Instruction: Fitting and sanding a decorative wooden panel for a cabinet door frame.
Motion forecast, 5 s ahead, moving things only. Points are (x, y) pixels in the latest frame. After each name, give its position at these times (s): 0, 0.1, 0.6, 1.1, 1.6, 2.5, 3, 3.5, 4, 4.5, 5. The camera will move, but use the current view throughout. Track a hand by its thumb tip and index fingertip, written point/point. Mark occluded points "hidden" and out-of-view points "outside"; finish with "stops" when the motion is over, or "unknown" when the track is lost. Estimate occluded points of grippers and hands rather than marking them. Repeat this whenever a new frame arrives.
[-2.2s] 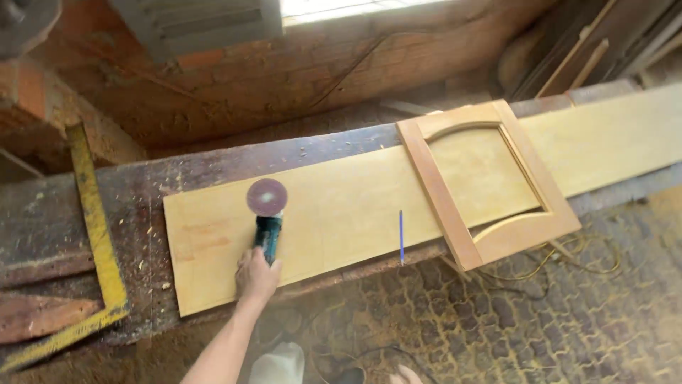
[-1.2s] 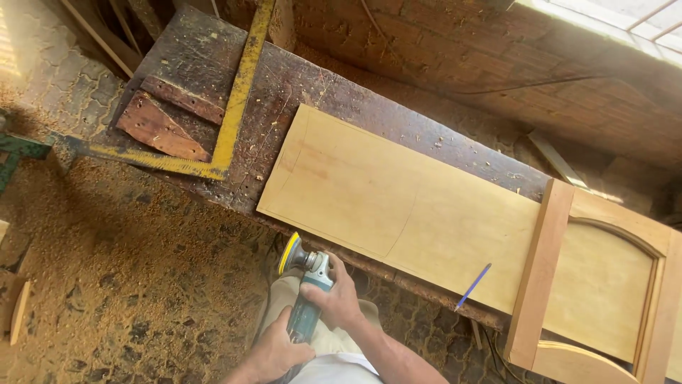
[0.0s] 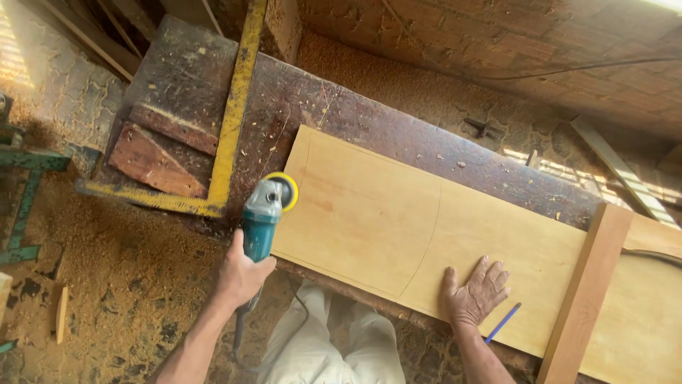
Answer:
teal angle grinder with sanding disc: (259, 228) (263, 212) (307, 184) (401, 204) (334, 195) (397, 301) (304, 318) (322, 330) (413, 270) (341, 201) (296, 254)
left hand: (271, 262)/(254, 243) (278, 240)/(261, 224) (320, 213)/(299, 196) (392, 232)/(381, 206) (343, 221)/(325, 202) (390, 334)/(379, 299) (305, 352)/(292, 331) (325, 358)/(310, 336) (404, 299)/(394, 262) (346, 234)/(329, 211) (307, 280)/(289, 257)
right hand: (450, 269)/(489, 258) (450, 268)/(488, 255) (444, 263)/(481, 249) (442, 264)/(480, 249) (447, 268)/(485, 254) (465, 270)/(490, 253) (475, 276)/(500, 261) (480, 273)/(508, 259) (476, 277)/(499, 260) (482, 283)/(508, 267) (484, 283)/(511, 268)

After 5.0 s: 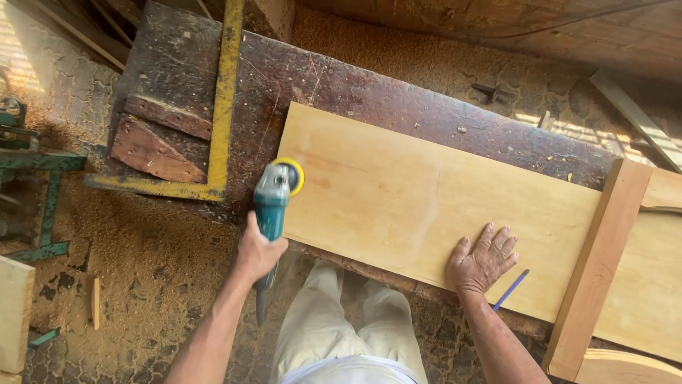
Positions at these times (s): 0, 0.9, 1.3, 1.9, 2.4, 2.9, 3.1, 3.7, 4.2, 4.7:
teal angle grinder with sanding disc: (270, 214) (341, 317) (258, 332) outside outside (256, 344) (283, 346) outside (296, 360) (297, 351)
long pale wooden board: (522, 229) (522, 229) (522, 229) (512, 248) (496, 265) (492, 245) stops
left hand: (282, 240)/(264, 218) (333, 344)/(322, 316) (273, 364)/(264, 340) outside outside/(324, 380) (249, 353)/(268, 335) (277, 353)/(295, 334) outside (289, 374)/(309, 351) (286, 358)/(309, 343)
right hand: (465, 242)/(493, 226) (462, 236)/(493, 220) (459, 220)/(491, 197) (461, 182)/(496, 153) (431, 264)/(438, 227) (421, 256)/(431, 218) (413, 253)/(424, 214) stops

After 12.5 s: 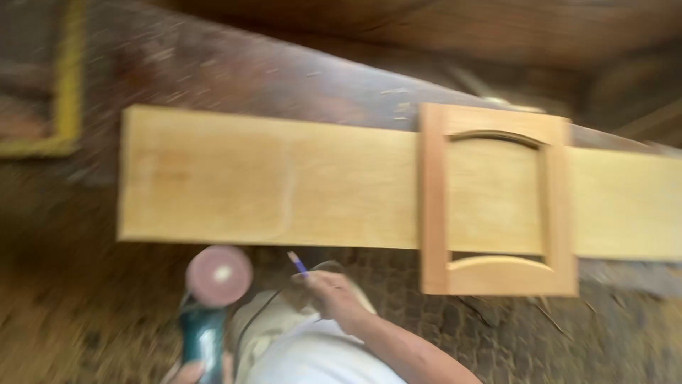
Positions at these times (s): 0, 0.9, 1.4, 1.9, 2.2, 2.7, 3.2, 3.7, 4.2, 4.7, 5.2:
blue pencil: (302, 270) (267, 309) (266, 309) (269, 312) stops
right hand: (306, 286)/(294, 284) (275, 310)/(264, 323) (272, 312)/(267, 324) (273, 313)/(271, 324) (276, 310)/(270, 324) (275, 314)/(276, 322) (279, 309)/(269, 322) (271, 315)/(274, 322) (274, 308)/(267, 321) (272, 312)/(274, 320) (266, 318)/(273, 318)

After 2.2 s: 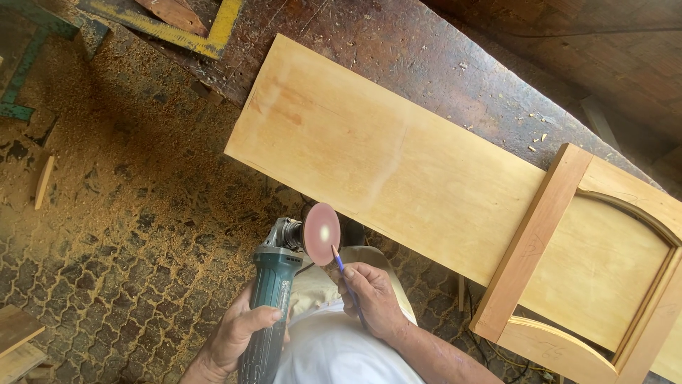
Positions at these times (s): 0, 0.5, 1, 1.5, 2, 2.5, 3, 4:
teal angle grinder with sanding disc: (273, 286) (275, 284) (276, 284) (277, 285) (277, 286) (276, 285) (276, 289) (206, 320)
blue pencil: (342, 270) (344, 270) (346, 274) (344, 272) (346, 274) (346, 275) (345, 275) (241, 275)
left hand: (274, 311)/(281, 278) (275, 309)/(283, 285) (276, 309)/(284, 279) (277, 312)/(284, 283) (277, 310)/(283, 282) (277, 311)/(284, 279) (277, 314)/(285, 279) (190, 357)/(230, 328)
right hand: (348, 270)/(339, 281) (347, 274)/(344, 281) (351, 270)/(338, 279) (345, 274)/(344, 281) (349, 268)/(338, 277) (346, 271)/(344, 279) (342, 275)/(345, 277) (216, 306)/(218, 286)

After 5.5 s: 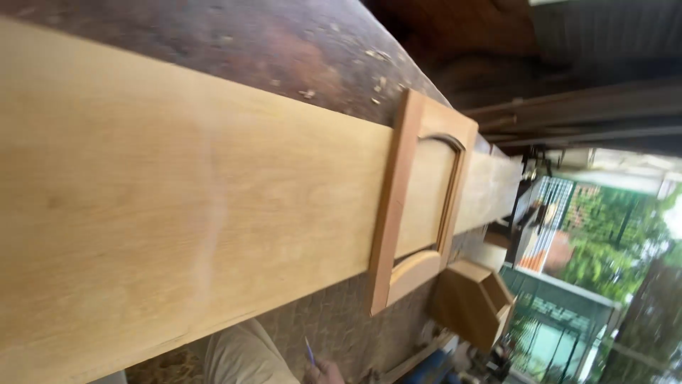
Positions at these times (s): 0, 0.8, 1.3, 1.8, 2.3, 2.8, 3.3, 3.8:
blue pencil: (311, 355) (378, 294) (443, 235) (375, 238) (255, 290) (291, 260) outside (325, 345)
arched wooden cabinet door frame: (424, 199) (424, 199) (477, 230) (427, 234) (275, 190) (293, 162) (314, 236) (290, 220)
yellow metal carpenter's square: outside outside outside outside outside hidden outside (162, 217)

